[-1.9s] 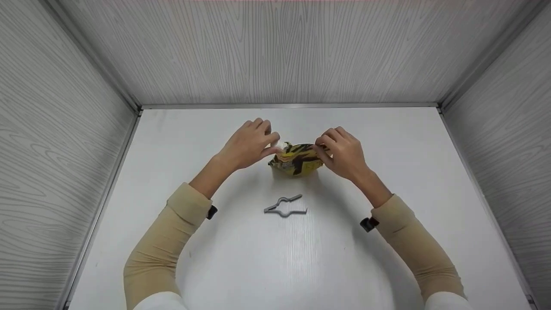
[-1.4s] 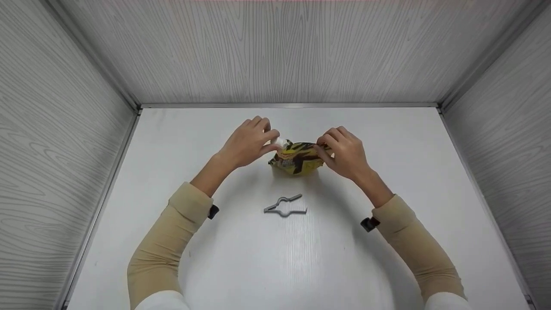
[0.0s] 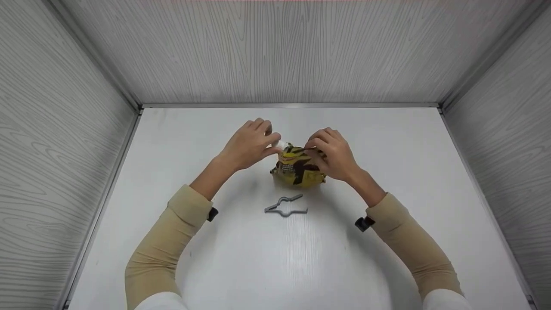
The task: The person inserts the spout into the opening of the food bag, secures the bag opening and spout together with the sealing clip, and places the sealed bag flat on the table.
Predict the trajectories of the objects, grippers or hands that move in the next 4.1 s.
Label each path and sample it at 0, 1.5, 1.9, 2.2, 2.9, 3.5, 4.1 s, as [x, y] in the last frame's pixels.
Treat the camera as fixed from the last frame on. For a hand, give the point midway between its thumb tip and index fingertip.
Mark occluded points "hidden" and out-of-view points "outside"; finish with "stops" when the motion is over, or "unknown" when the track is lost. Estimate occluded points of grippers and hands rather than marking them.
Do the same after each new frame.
white plastic spout: [282, 146] [281, 150] [283, 153] stops
left hand: [274, 142] [276, 145] [275, 150] [275, 152] [278, 153] stops
right hand: [301, 146] [305, 147] [305, 148] [305, 150] [305, 152] [309, 152] [316, 151]

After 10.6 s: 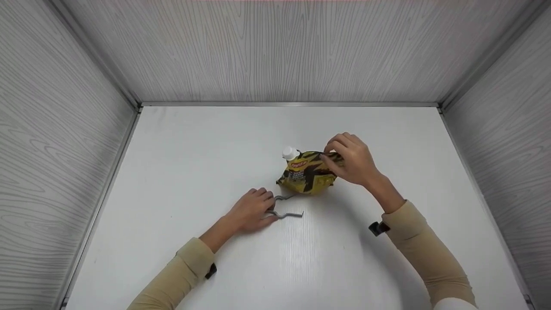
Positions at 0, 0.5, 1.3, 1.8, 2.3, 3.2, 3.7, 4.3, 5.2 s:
gray sealing clip: [280, 207] [279, 208] [276, 204] [269, 201] [265, 196] [264, 181] [265, 174] [270, 167] [279, 162]
left hand: [272, 209] [271, 209] [267, 206] [260, 203] [257, 199] [255, 185] [254, 178] [260, 171] [268, 165]

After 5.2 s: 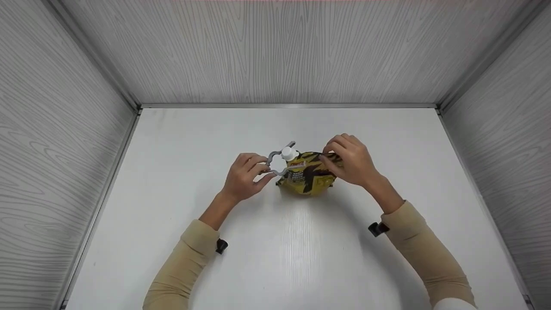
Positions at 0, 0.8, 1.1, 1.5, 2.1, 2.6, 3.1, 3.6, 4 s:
left hand: [268, 166] [274, 164] [275, 164] [276, 163] stops
right hand: [319, 151] [316, 151] [313, 152] [309, 154] [303, 151] stops

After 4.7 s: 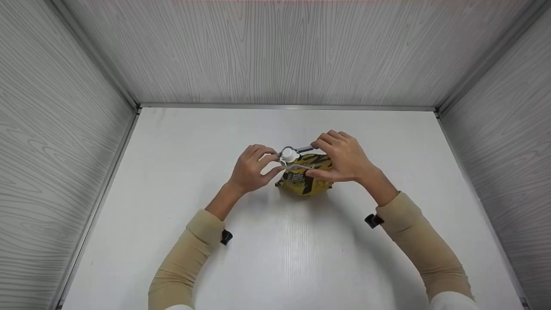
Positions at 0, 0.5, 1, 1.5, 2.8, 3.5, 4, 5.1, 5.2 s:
left hand: [278, 158] [278, 158] [279, 156] [279, 156] [284, 154] [293, 153] stops

